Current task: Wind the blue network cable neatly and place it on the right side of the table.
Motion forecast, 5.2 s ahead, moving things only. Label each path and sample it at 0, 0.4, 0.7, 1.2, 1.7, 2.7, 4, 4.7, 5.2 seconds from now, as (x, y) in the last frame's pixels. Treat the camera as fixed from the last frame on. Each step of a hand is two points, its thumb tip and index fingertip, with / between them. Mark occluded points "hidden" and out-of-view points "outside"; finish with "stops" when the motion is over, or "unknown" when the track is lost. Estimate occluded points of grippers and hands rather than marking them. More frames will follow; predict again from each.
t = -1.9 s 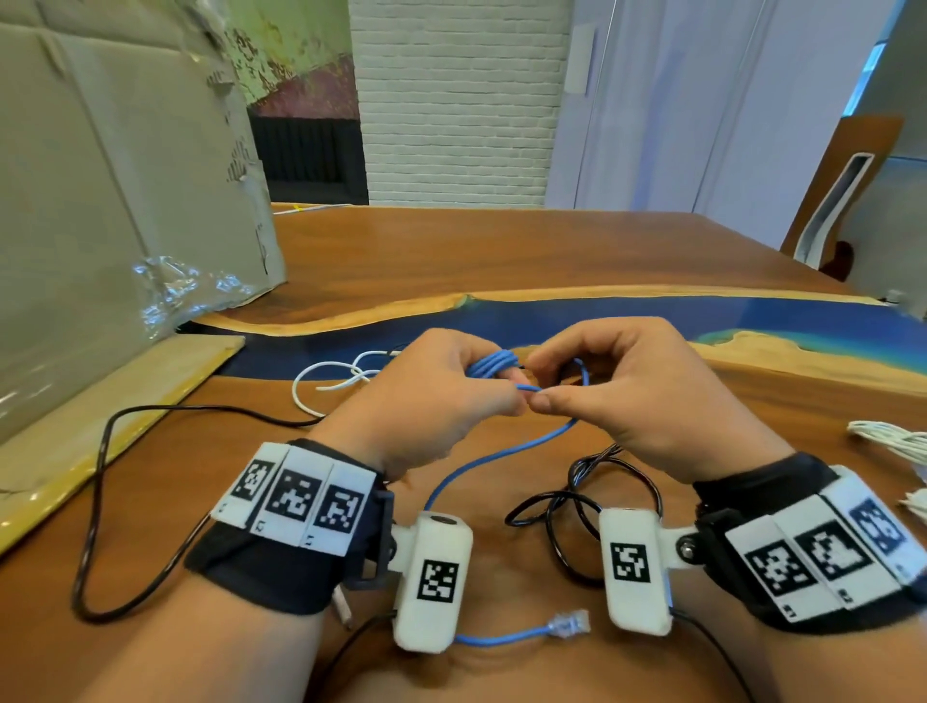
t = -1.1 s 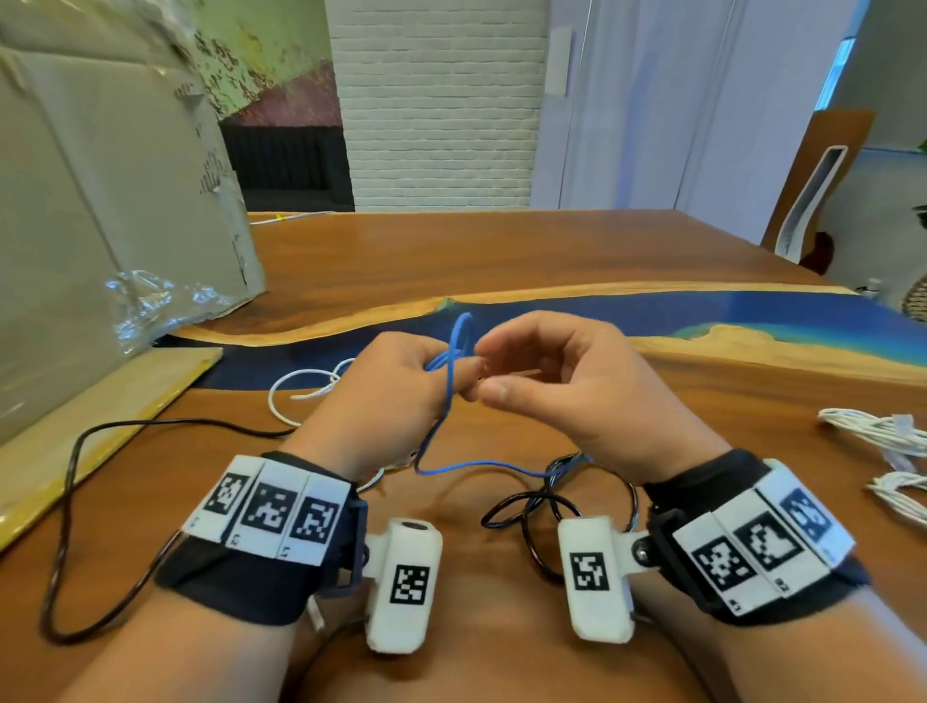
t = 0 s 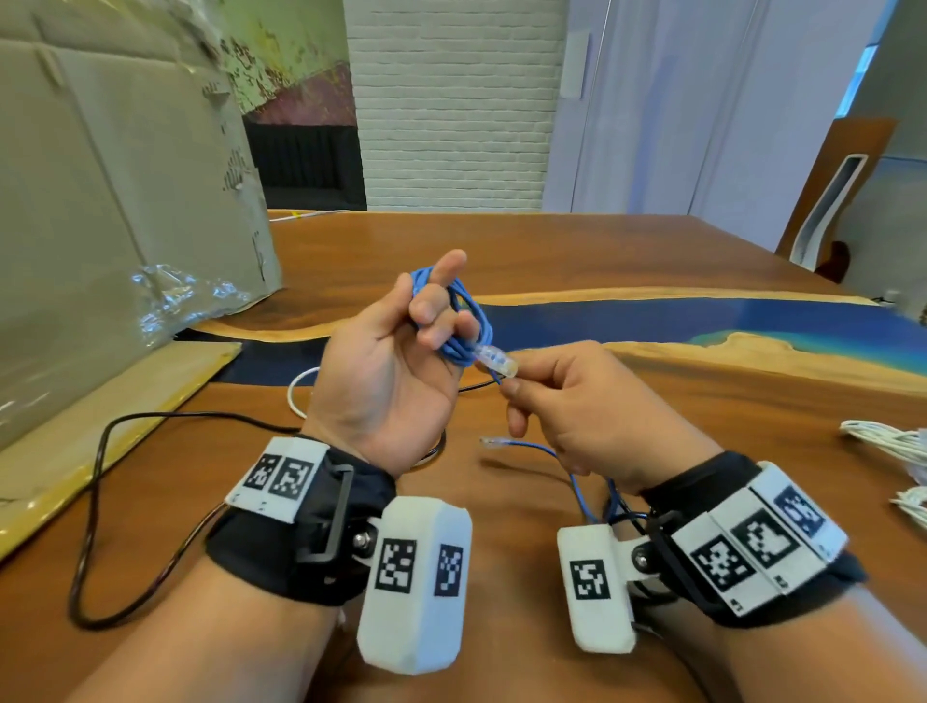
blue network cable: (458, 319) (453, 344) (498, 351) (509, 364) (497, 374) (488, 350) (469, 339) (482, 346) (492, 354)
left hand: (416, 277)/(471, 261) (448, 306)/(481, 312) (489, 349)/(512, 379) (473, 294)/(481, 356) (473, 313)/(480, 369) (463, 320)/(473, 359) (432, 286)/(443, 326) (435, 300)/(469, 335) (463, 313)/(492, 342)
right hand: (508, 375)/(489, 399) (466, 419)/(501, 468) (570, 321)/(546, 304) (551, 341)/(541, 339) (517, 359)/(484, 368) (493, 386)/(495, 350) (539, 336)/(522, 331) (486, 364)/(488, 354) (481, 363)/(498, 305)

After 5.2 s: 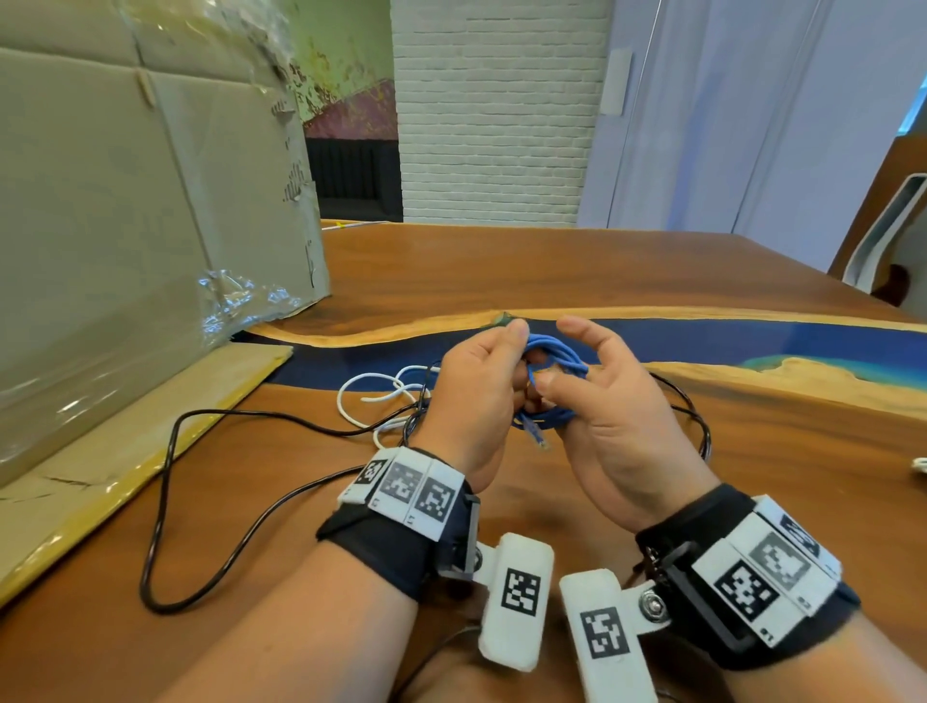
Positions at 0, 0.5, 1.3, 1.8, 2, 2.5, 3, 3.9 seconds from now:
blue network cable: (547, 370) (549, 367) (529, 354) (514, 335) (525, 338) (524, 350) (548, 351) (545, 355)
left hand: (520, 327)/(548, 357) (519, 316)/(534, 362) (483, 304)/(513, 341) (443, 289)/(484, 312) (460, 300)/(498, 315) (465, 304)/(501, 337) (554, 329)/(556, 340) (519, 344)/(541, 364)
right hand: (537, 378)/(555, 321) (540, 395)/(555, 344) (563, 383)/(563, 353) (528, 411)/(532, 412) (538, 386)/(542, 392) (534, 378)/(505, 382) (543, 387)/(527, 368) (568, 364)/(571, 316)

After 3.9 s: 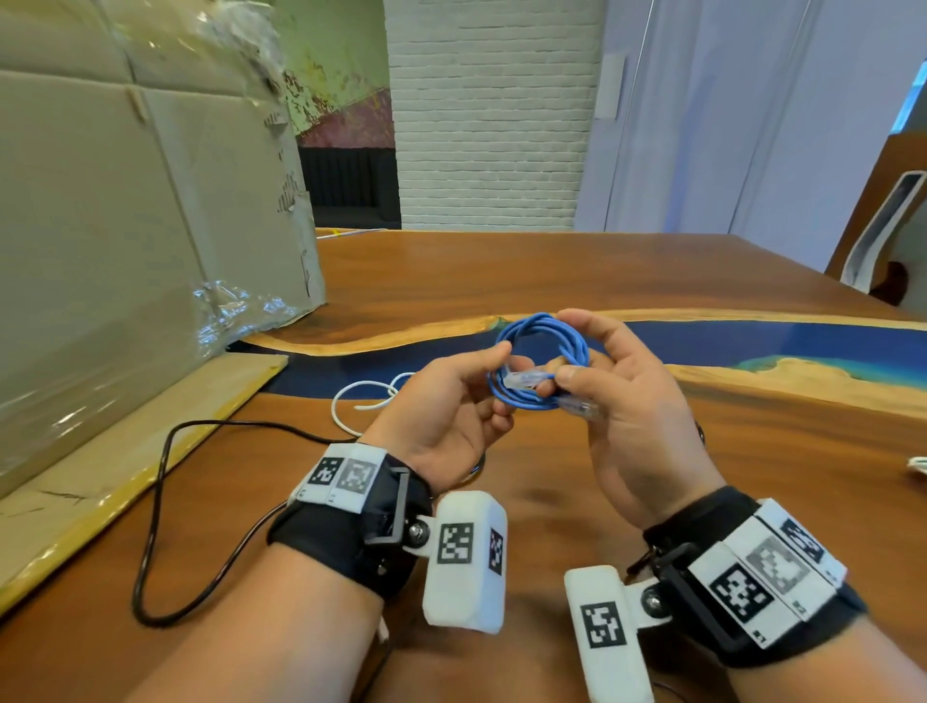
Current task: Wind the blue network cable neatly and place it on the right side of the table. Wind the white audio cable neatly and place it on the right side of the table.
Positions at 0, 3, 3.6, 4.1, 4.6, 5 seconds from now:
blue network cable: (539, 359) outside hidden hidden hidden hidden
white audio cable: (366, 397) (366, 397) (366, 397) (366, 397) (366, 397) (472, 485)
long black cable: (253, 425) (253, 425) (544, 391) (503, 405) (463, 364) (465, 378)

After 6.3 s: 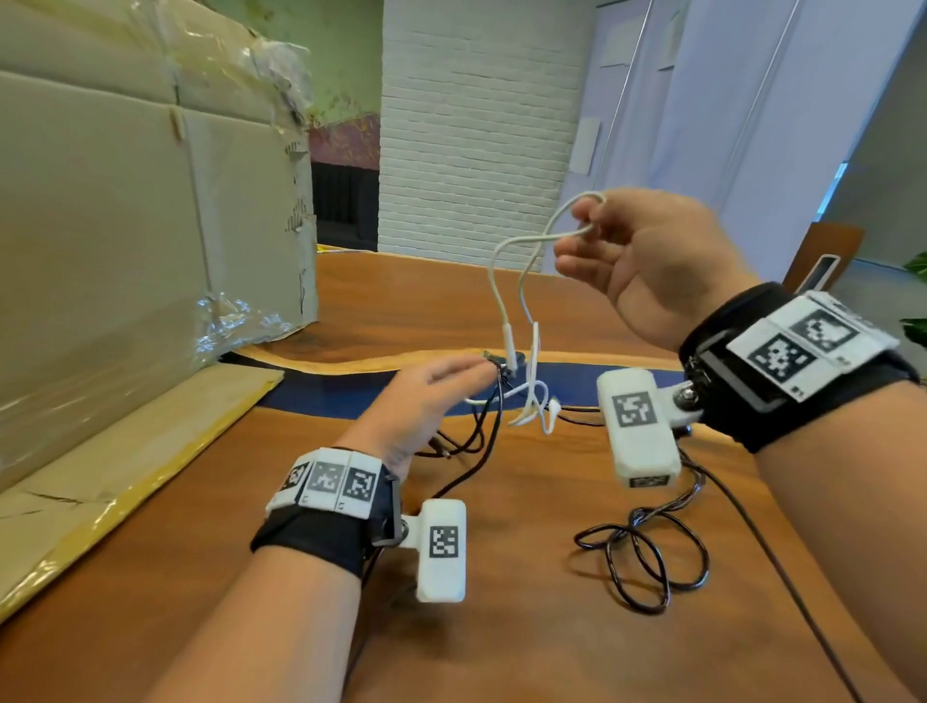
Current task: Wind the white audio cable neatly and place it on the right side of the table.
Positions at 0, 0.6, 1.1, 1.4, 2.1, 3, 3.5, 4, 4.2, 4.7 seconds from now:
white audio cable: (524, 312) (539, 352) (590, 369) (582, 396) (583, 414) (550, 401) (556, 425) (520, 439) (501, 481) (595, 431)
long black cable: (485, 428) (483, 432) (513, 451) (497, 473) (504, 417) (602, 583) stops
left hand: (499, 361)/(492, 354) (494, 382)/(486, 352) (540, 483)/(529, 475) (498, 464)/(507, 456) (473, 371)/(469, 365) (506, 349)/(529, 368) (514, 370)/(524, 422) (489, 347)/(506, 320) (458, 371)/(483, 347) (505, 374)/(521, 417)
right hand: (590, 213)/(578, 213) (597, 284)/(588, 277) (665, 311)/(658, 297) (650, 347)/(639, 332) (683, 381)/(671, 365) (612, 384)/(600, 355) (597, 398)/(595, 409) (529, 460)/(492, 445) (512, 471)/(480, 472) (638, 378)/(614, 373)

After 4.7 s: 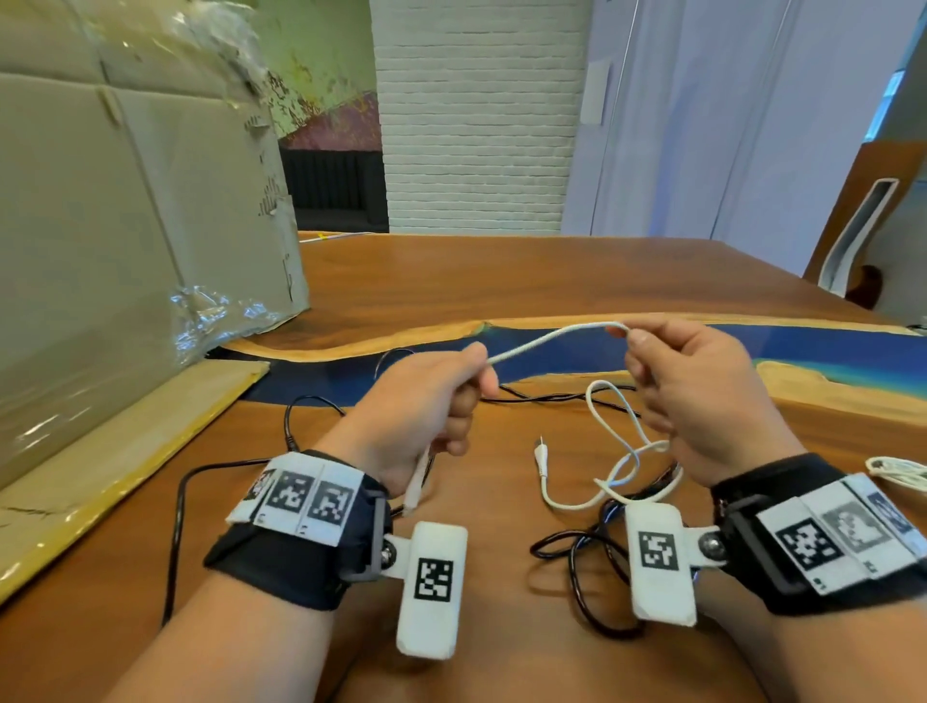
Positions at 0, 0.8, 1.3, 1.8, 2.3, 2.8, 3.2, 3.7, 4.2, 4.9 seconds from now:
white audio cable: (587, 399) (506, 468) (586, 419) (544, 390) (493, 327) (551, 388) (521, 353) (555, 408) (543, 421) (484, 394)
left hand: (476, 342)/(495, 389) (486, 368)/(508, 391) (490, 360)/(519, 393) (437, 308)/(469, 299) (329, 309)/(342, 295) (498, 356)/(514, 380) (424, 326)/(441, 330) (454, 343)/(478, 349) (496, 351)/(521, 387) (433, 320)/(461, 296)
right hand: (637, 333)/(607, 329) (498, 427)/(513, 466) (584, 372)/(572, 368) (549, 424)/(523, 411) (613, 348)/(640, 391) (559, 345)/(518, 383) (620, 323)/(632, 392) (611, 344)/(606, 325) (553, 364)/(532, 359) (512, 425)/(478, 412)

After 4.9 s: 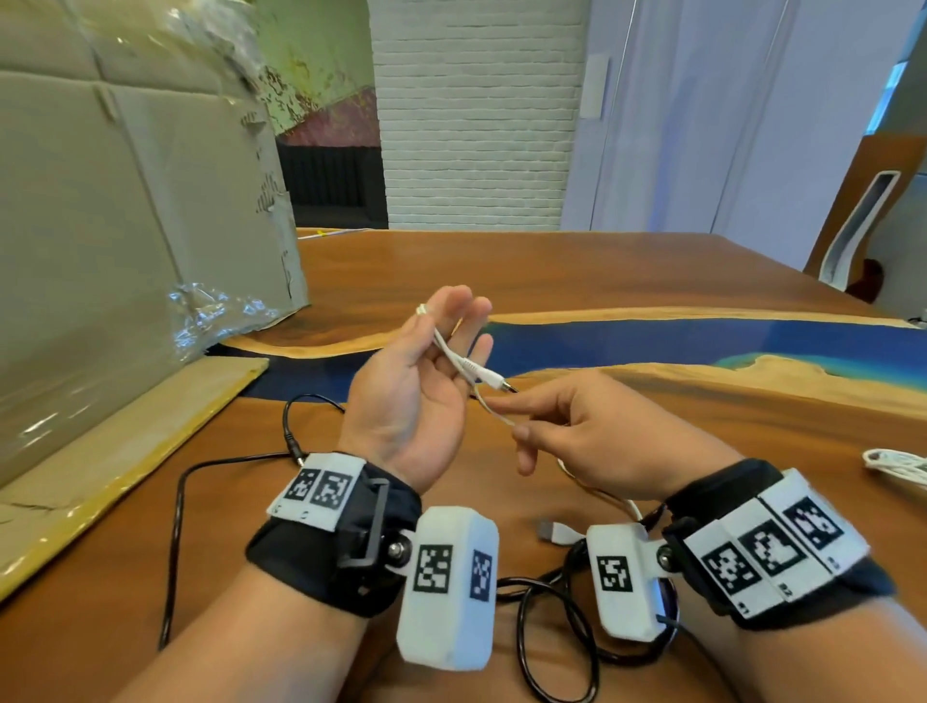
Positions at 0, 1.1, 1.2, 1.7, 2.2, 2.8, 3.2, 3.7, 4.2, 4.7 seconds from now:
white audio cable: (481, 388) (463, 358) (446, 358) (531, 380) (497, 370) (477, 349) (466, 363) (518, 428) (521, 408) (513, 397)
left hand: (430, 315)/(457, 291) (394, 301)/(436, 281) (381, 307)/(415, 285) (506, 377)/(542, 401) (470, 332)/(498, 363) (435, 304)/(474, 304) (453, 332)/(471, 316) (528, 378)/(553, 452) (508, 357)/(517, 390) (491, 343)/(511, 372)
right hand: (510, 419)/(475, 407) (536, 384)/(507, 385) (521, 404)/(486, 405) (589, 347)/(585, 371) (581, 338)/(564, 346) (559, 358)/(539, 371) (468, 440)/(500, 484) (540, 400)/(542, 407) (557, 374)/(538, 399) (527, 380)/(511, 374)

